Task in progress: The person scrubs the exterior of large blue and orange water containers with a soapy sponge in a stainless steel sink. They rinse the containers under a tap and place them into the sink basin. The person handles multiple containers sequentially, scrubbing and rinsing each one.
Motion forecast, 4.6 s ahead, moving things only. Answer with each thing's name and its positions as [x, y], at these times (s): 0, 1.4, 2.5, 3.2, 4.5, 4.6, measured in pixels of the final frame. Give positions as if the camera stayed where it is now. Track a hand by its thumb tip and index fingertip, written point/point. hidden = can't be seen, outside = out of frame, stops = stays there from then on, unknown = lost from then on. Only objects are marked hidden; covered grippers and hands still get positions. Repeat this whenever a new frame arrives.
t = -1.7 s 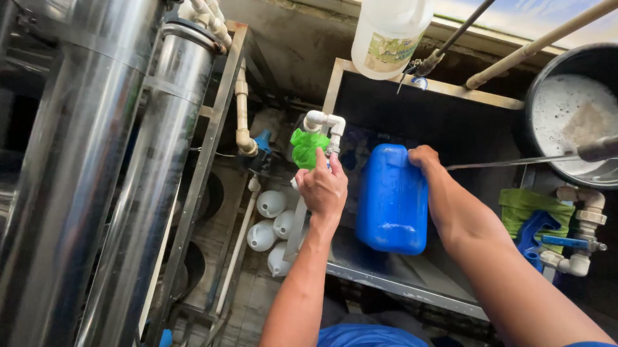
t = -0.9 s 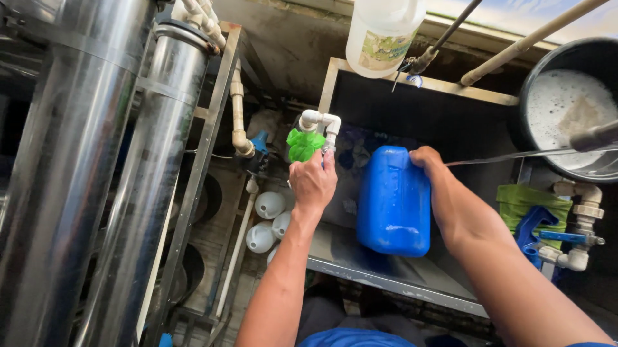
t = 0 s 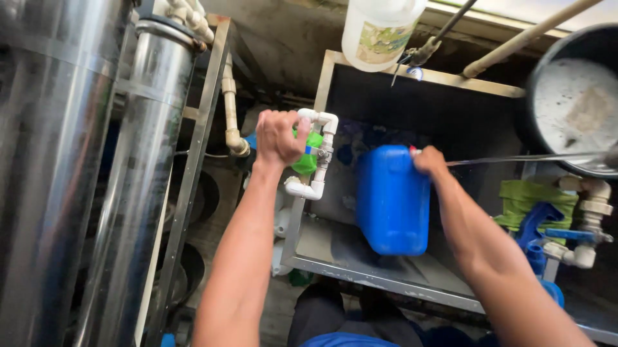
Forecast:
blue rectangular jerrycan: [394, 200] [427, 177] outside outside outside outside
wide blue screw lid: [550, 294] [550, 294] hidden outside outside outside
blue valve lever: [305, 149] [270, 142] [270, 142] [270, 142] hidden hidden
left hand: [310, 123]/[298, 133] [332, 237]/[355, 234] outside outside outside outside
right hand: [410, 150]/[421, 156] outside/[590, 295] outside outside outside outside

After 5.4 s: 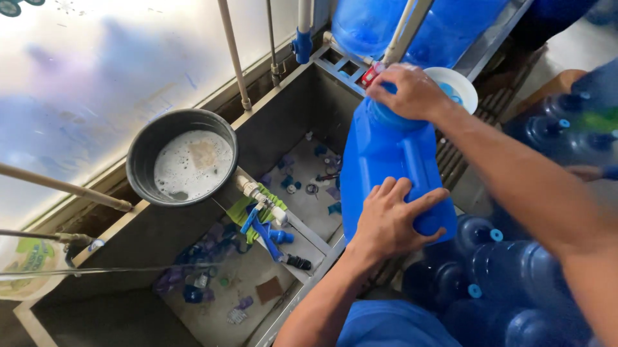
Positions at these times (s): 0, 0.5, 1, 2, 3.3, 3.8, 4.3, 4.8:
blue rectangular jerrycan: [394, 172] [398, 172] [399, 171] [406, 174] hidden [575, 21] [565, 4] [556, 0]
wide blue screw lid: [396, 109] [409, 103] [404, 106] [404, 104] hidden outside outside outside
left hand: [441, 231]/[448, 194] [440, 236]/[452, 197] [440, 235]/[453, 198] [465, 236]/[471, 196] [512, 72]/[506, 59] [523, 63]/[510, 55] [511, 75]/[499, 67] [491, 93]/[481, 88]
right hand: [374, 89]/[379, 84] [401, 80]/[422, 90] [384, 92]/[420, 85] [396, 88]/[437, 110] unknown

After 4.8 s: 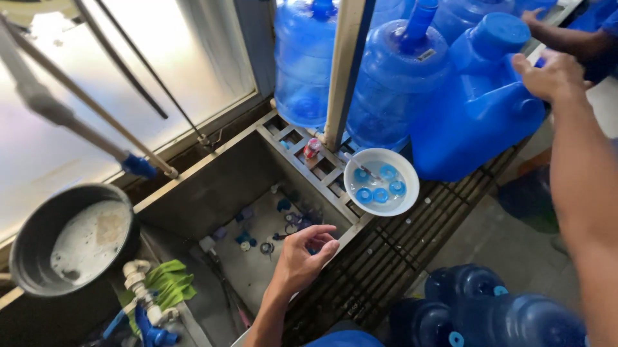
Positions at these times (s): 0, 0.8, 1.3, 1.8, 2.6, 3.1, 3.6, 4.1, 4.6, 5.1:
blue plastic tap nozzle: [162, 337] [161, 340] [160, 341] outside outside outside stops
round blue water jug: [512, 325] [512, 325] [512, 325] [512, 325] [512, 325] [512, 325] [512, 325] outside outside outside
left hand: [336, 243]/[336, 230] outside/[159, 337] outside outside outside outside outside/[191, 336] outside outside outside
right hand: [518, 59]/[542, 53] outside/[168, 343] outside/[157, 334] outside outside outside outside outside outside outside

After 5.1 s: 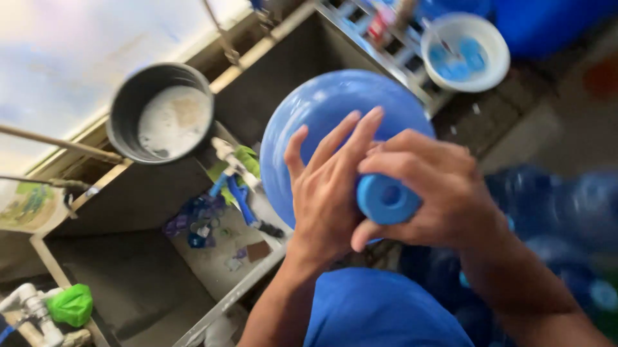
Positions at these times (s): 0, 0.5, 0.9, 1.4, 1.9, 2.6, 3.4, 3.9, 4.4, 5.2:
round blue water jug: [343, 154] [168, 168] [242, 179] [196, 189] [265, 191] [293, 186] [290, 210] stops
thin soapy beige sponge: [188, 112] [188, 112] [188, 112] [149, 152] [284, 130] [276, 138] [255, 151] [252, 175] [302, 124] [294, 120]
left hand: [387, 174]/[375, 116] [258, 185]/[229, 182] [290, 220]/[293, 218] [239, 235]/[207, 246] [210, 258]/[197, 280] [244, 251]/[222, 270] [250, 269]/[230, 272] [229, 250]/[216, 260] [249, 290]/[216, 295] [242, 294]/[219, 309]
right hand: [354, 244]/[370, 159] [190, 109]/[189, 99] [156, 144]/[142, 124] [154, 158]/[132, 152] [281, 137]/[275, 135] [284, 141]/[272, 137] [264, 150]/[253, 151] [255, 197]/[234, 180] [298, 143]/[288, 131] [295, 134]/[284, 131]

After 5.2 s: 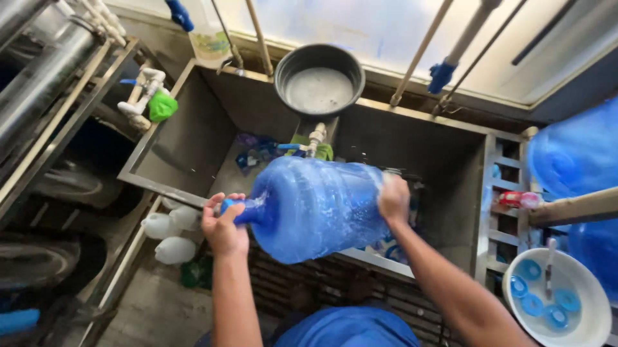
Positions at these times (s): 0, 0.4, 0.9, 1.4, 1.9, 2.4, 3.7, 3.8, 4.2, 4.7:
round blue water jug: [317, 209] [330, 197] [322, 197] [328, 190] [309, 195] [316, 197] [319, 191] [321, 192] [311, 196] [315, 198]
thin soapy beige sponge: [389, 180] [321, 171] [394, 189] [318, 163] [376, 169] [291, 161] [312, 181] [309, 192] [321, 140] [325, 141]
left hand: [242, 208]/[225, 198] [279, 179]/[266, 174] [250, 185]/[236, 175] [291, 168]/[279, 161] [243, 187]/[234, 173] [242, 172]/[232, 167] [250, 155]/[233, 148] [246, 158]/[232, 153] [281, 183]/[275, 167] [277, 184]/[273, 171]
right hand: [378, 186]/[375, 177] [316, 178]/[311, 162] [389, 191]/[388, 180] [323, 170]/[315, 164] [375, 177]/[371, 167] [289, 165]/[281, 155] [307, 189]/[310, 167] [302, 200]/[306, 175] [322, 143]/[313, 134] [322, 146]/[320, 135]

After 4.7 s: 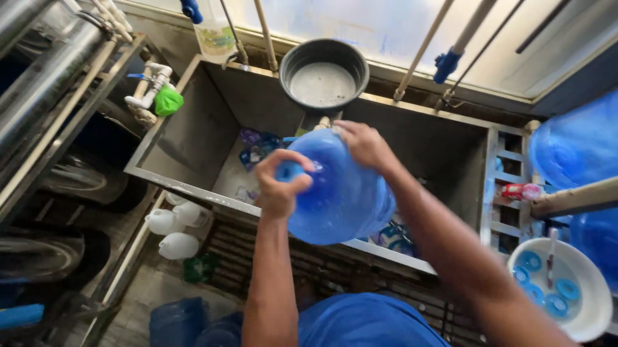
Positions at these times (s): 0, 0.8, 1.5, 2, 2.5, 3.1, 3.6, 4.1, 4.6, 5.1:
round blue water jug: [338, 188] [323, 179] [323, 185] [321, 185] [329, 172] [299, 201] [293, 201] [396, 176] [423, 180] [435, 177]
thin soapy beige sponge: [342, 131] [390, 178] [364, 182] [395, 203] [379, 149] [356, 151] [382, 173] [420, 240] [446, 252] [466, 248]
left hand: [299, 175]/[295, 162] [253, 152]/[237, 148] [242, 161]/[230, 163] [231, 157]/[226, 164] [252, 178]/[240, 155] [203, 181]/[202, 185] [203, 181]/[202, 187] [353, 164]/[341, 156] [428, 181]/[413, 172] [438, 181]/[426, 174]
right hand: [340, 136]/[336, 126] [382, 182]/[382, 175] [357, 190]/[365, 172] [389, 212]/[398, 192] [379, 153]/[376, 151] [359, 151]/[351, 152] [384, 163]/[362, 173] [415, 221]/[410, 220] [449, 240]/[440, 239] [468, 236]/[460, 229]

